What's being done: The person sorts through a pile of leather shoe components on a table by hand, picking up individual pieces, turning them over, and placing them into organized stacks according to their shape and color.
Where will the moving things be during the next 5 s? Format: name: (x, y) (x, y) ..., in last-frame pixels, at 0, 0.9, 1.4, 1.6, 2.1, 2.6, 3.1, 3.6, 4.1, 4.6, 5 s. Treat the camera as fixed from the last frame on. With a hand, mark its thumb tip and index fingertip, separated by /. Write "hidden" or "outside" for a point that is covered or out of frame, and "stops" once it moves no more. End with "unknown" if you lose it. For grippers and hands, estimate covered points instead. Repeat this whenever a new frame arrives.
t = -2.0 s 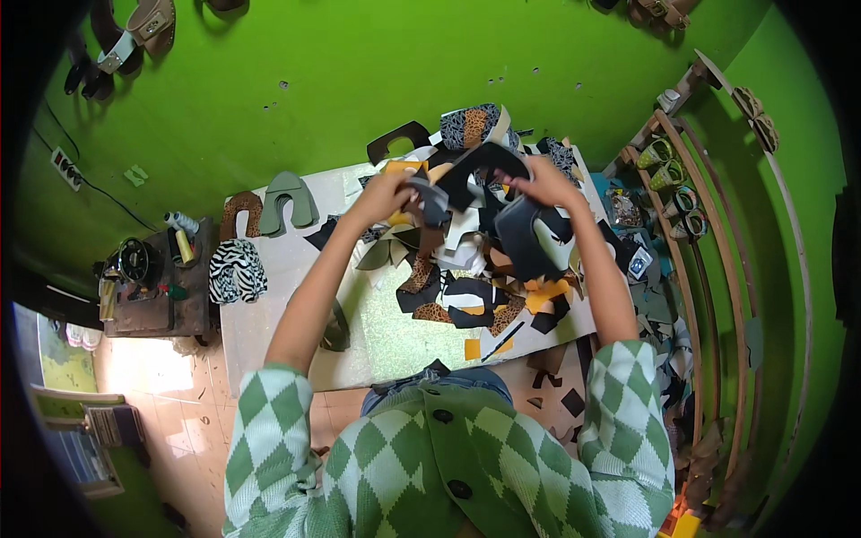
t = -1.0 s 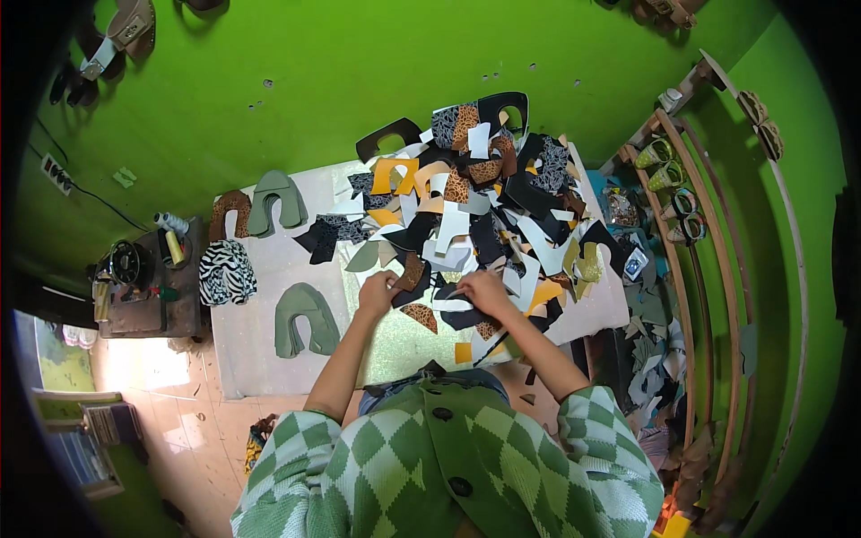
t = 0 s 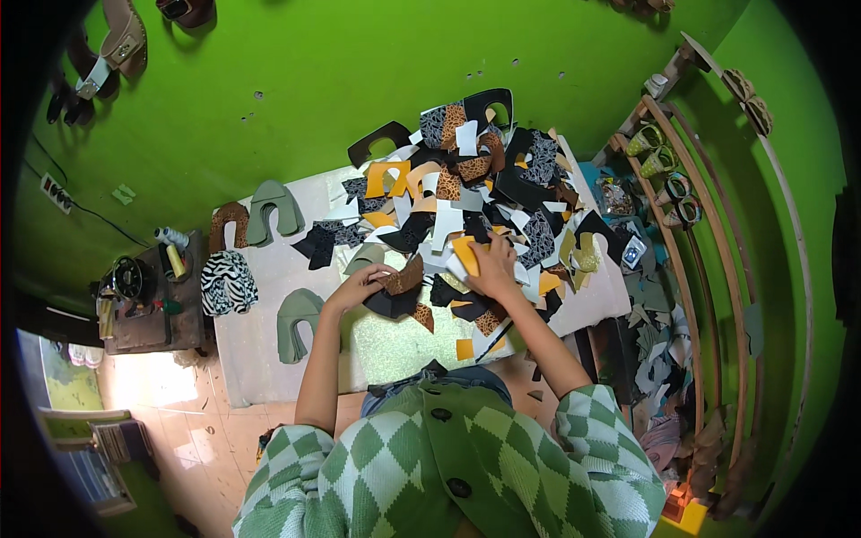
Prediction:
black leather piece: (391, 301) (407, 313) (396, 304) (391, 301) (418, 287) hidden hidden hidden hidden hidden hidden
black U-shaped leather piece: hidden hidden (474, 221) (504, 187) (485, 213) stops
bunch of black and grey patterned leather pieces: (324, 241) (324, 241) (324, 241) (324, 241) (324, 241) (324, 241) (322, 234) (333, 230) (337, 226) (343, 235) (355, 209)
olive leather piece with tan backing: (365, 257) (365, 257) (365, 257) (365, 257) (365, 257) (365, 257) (365, 257) (365, 257) (365, 279) (367, 281) (424, 208)
left hand: (386, 289)/(396, 272) (402, 308)/(406, 292) (399, 298)/(388, 297) (396, 295)/(393, 281) (398, 290)/(395, 271) (423, 307)/(425, 294) (334, 259)/(305, 233) (341, 248)/(334, 238) (346, 245)/(332, 219) (336, 243)/(339, 234) (339, 208)/(340, 200)
right hand: (468, 280)/(468, 242) (424, 290)/(422, 283) (492, 207)/(492, 201) (521, 192)/(532, 173) (437, 287)/(439, 281) (460, 281)/(466, 234) (432, 318)/(421, 286) (401, 290)/(387, 267) (373, 292)/(364, 272) (379, 286)/(376, 280) (445, 208)/(442, 201)

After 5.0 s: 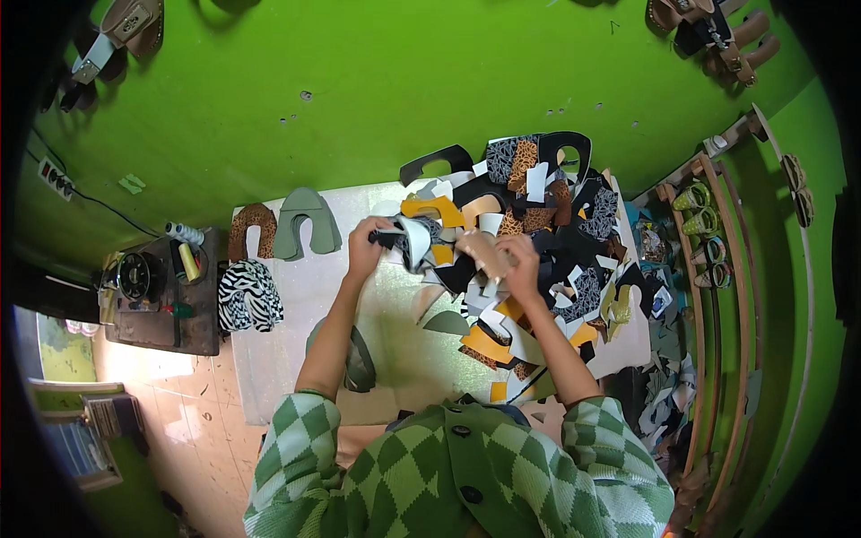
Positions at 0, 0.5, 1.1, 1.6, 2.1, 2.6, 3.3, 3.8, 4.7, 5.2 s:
stack of green U-shaped leather uppers: (355, 352) (355, 352) (355, 352) (355, 352) (355, 352) (355, 352) (355, 352) (355, 352) (355, 352) (325, 357)
yellow U-shaped leather piece: (433, 208) (437, 198) (441, 187) (442, 190) (442, 190) (439, 186) (408, 349) (431, 382) (422, 381) (417, 389)
yellow leather toe cap: hidden hidden hidden hidden hidden hidden hidden (468, 350) (424, 357) hidden
bunch of black and grey patterned leather pieces: (406, 242) (570, 124) (574, 173) stops
olive leather piece with tan backing: (484, 254) (593, 202) (569, 221) hidden hidden hidden hidden hidden hidden hidden
tan U-shaped leather piece: (479, 210) (479, 210) (479, 210) (534, 221) (535, 181) (530, 227) (497, 235) (497, 246) stops
left hand: (384, 234)/(387, 226) (524, 128)/(526, 110) (423, 217)/(418, 197) (429, 275)/(433, 252) (430, 263)/(432, 252) (422, 209)/(414, 208) (401, 322)/(405, 316) (405, 364)/(402, 355) (401, 364)/(400, 360) (323, 350)/(303, 344)
right hand: (504, 255)/(502, 248) (598, 211)/(605, 205) (527, 253)/(538, 221) (557, 244)/(552, 230) (555, 224)/(549, 206) (539, 253)/(532, 240) (511, 273)/(512, 268) (475, 358)/(476, 354) (438, 362)/(442, 350) (385, 351)/(400, 330)

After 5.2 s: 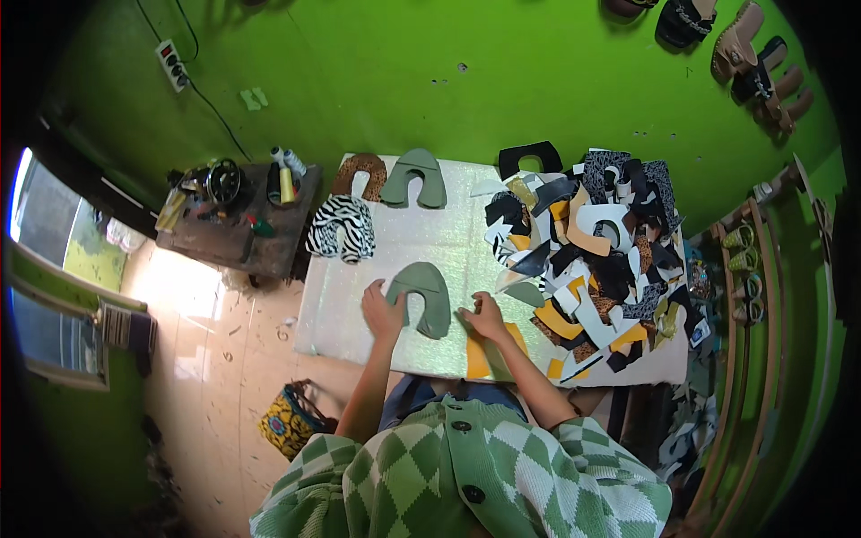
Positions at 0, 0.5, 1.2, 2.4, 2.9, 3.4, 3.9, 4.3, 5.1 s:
stack of green U-shaped leather uppers: (420, 285) (428, 284) (414, 232) stops
left hand: (403, 293)/(386, 283) (411, 305)/(397, 300) (400, 252)/(387, 246) (457, 327)/(452, 320) (473, 343)/(468, 335) (474, 328)/(469, 326) (472, 329)/(464, 328) (471, 330)/(462, 330) (472, 348)/(479, 333)
right hand: (459, 311)/(477, 296) (435, 305)/(453, 303) (422, 251)/(436, 252) (520, 334)/(525, 323) (505, 340)/(510, 336) (497, 325)/(500, 319) (502, 329)/(507, 329) (501, 330)/(507, 330) (496, 344)/(491, 331)

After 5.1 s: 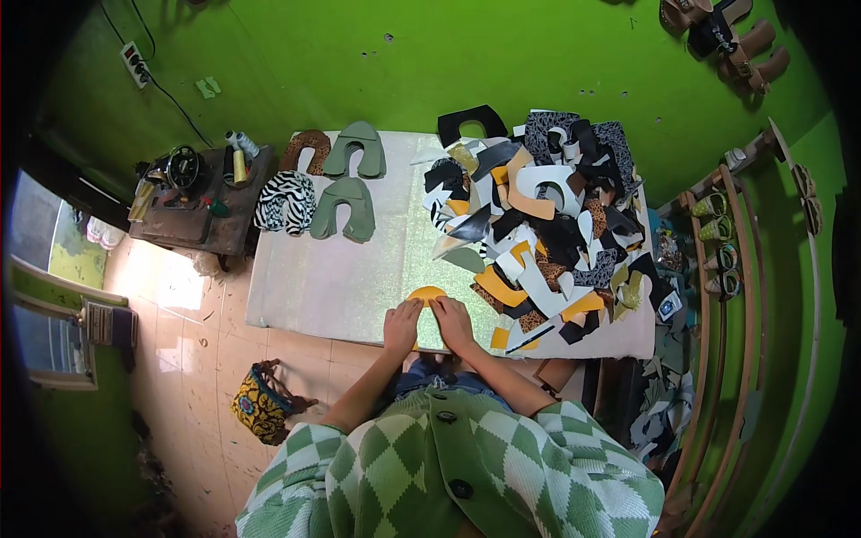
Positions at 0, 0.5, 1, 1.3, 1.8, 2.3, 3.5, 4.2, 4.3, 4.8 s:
yellow U-shaped leather piece: (426, 303) (426, 303) (432, 303) (423, 302) (386, 261) stops
yellow U-shaped leather piece: (499, 289) (499, 289) (499, 289) (499, 289) (499, 289) (499, 289) (465, 312) (455, 289) stops
yellow U-shaped leather piece with white backing: (541, 291) (541, 291) (541, 291) (541, 291) (541, 291) (541, 291) (541, 291) (544, 277) (566, 253) (531, 241)
yellow leather toe cap: (426, 292) (426, 292) (431, 293) (424, 292) (388, 251) stops
left hand: (414, 317)/(420, 301) (411, 324)/(411, 303) (411, 303)/(401, 294) (400, 296)/(395, 295) (365, 263)/(362, 250) (373, 291)/(369, 263) (435, 314)/(444, 292) (426, 319)/(433, 293) (424, 317)/(430, 290) (421, 300)/(428, 271)
right hand: (438, 313)/(432, 299) (456, 314)/(443, 299) (454, 305)/(459, 297) (440, 303)/(444, 305) (404, 273)/(408, 262) (453, 289)/(467, 278) (492, 324)/(498, 310) (561, 270)/(561, 272) (585, 253)/(588, 254) (480, 223)/(481, 205)

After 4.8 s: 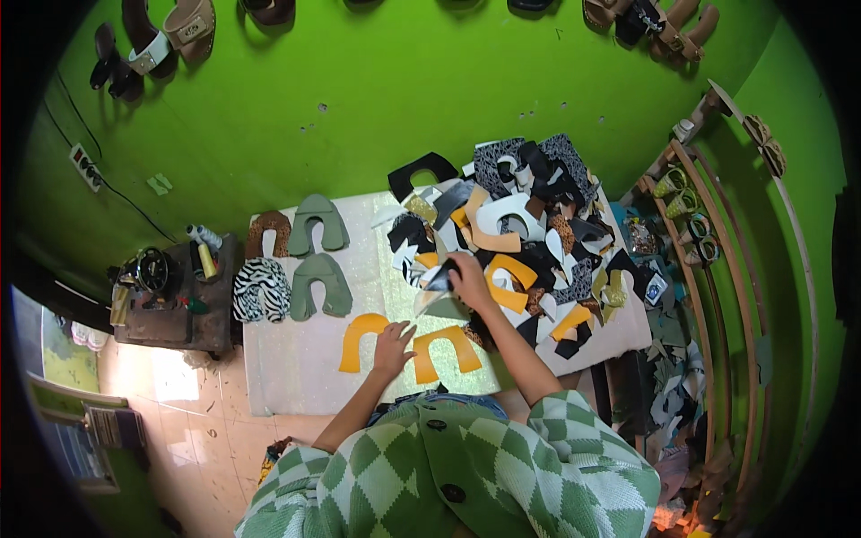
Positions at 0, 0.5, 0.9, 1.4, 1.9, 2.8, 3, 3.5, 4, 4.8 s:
yellow leather toe cap: (426, 260) (420, 273) (426, 296) (434, 325) (439, 319) (449, 315) (444, 313) (432, 316) (441, 325) (438, 323)
left hand: (415, 357)/(414, 328) (409, 309)/(396, 290) (415, 297)/(411, 295) (420, 336)/(414, 334) (420, 328)/(414, 326) (432, 325)/(429, 322) (427, 324)/(423, 321) (415, 327)/(411, 324) (425, 334)/(420, 331) (422, 332)/(414, 332)
right hand: (453, 272)/(450, 254) (422, 262)/(423, 261) (434, 302)/(433, 296) (446, 327)/(452, 323) (461, 317)/(463, 318) (466, 322)/(465, 319) (495, 308)/(493, 309) (558, 289)/(561, 282) (457, 325)/(459, 322) (452, 326)/(457, 325)

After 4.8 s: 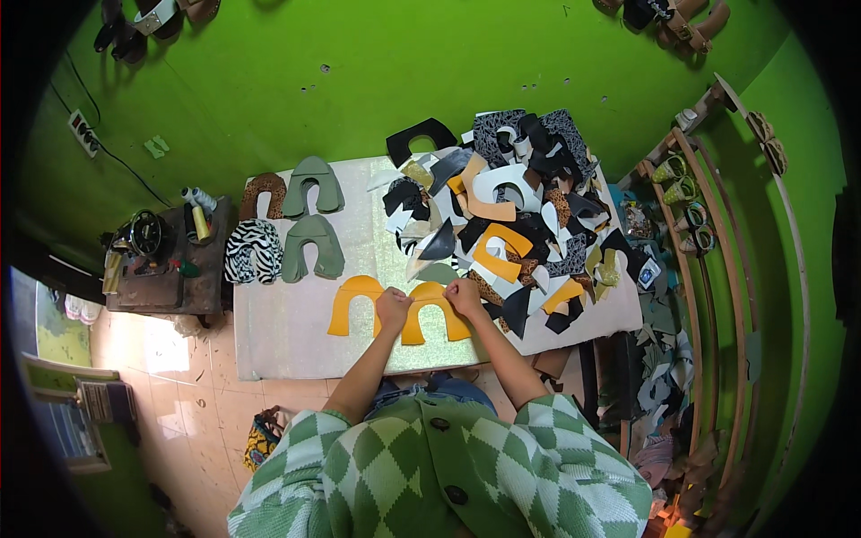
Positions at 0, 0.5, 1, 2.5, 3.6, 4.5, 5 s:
yellow U-shaped leather piece: (430, 301) (428, 301) (429, 301) (429, 301) (381, 297) (359, 289) (360, 289)
yellow leather toe cap: (428, 289) (426, 290) (428, 289) (428, 289) (382, 283) (359, 281) (360, 281)
left hand: (412, 299)/(404, 298) (409, 304)/(404, 297) (419, 320)/(418, 298) (415, 323)/(406, 301) (361, 292)/(357, 293) (360, 317)/(357, 292) (364, 322)/(356, 295)
right hand: (442, 293)/(447, 292) (442, 293)/(443, 289) (434, 320)/(426, 300) (456, 309)/(448, 296) (403, 293)/(409, 293) (377, 313)/(372, 290) (385, 312)/(377, 291)

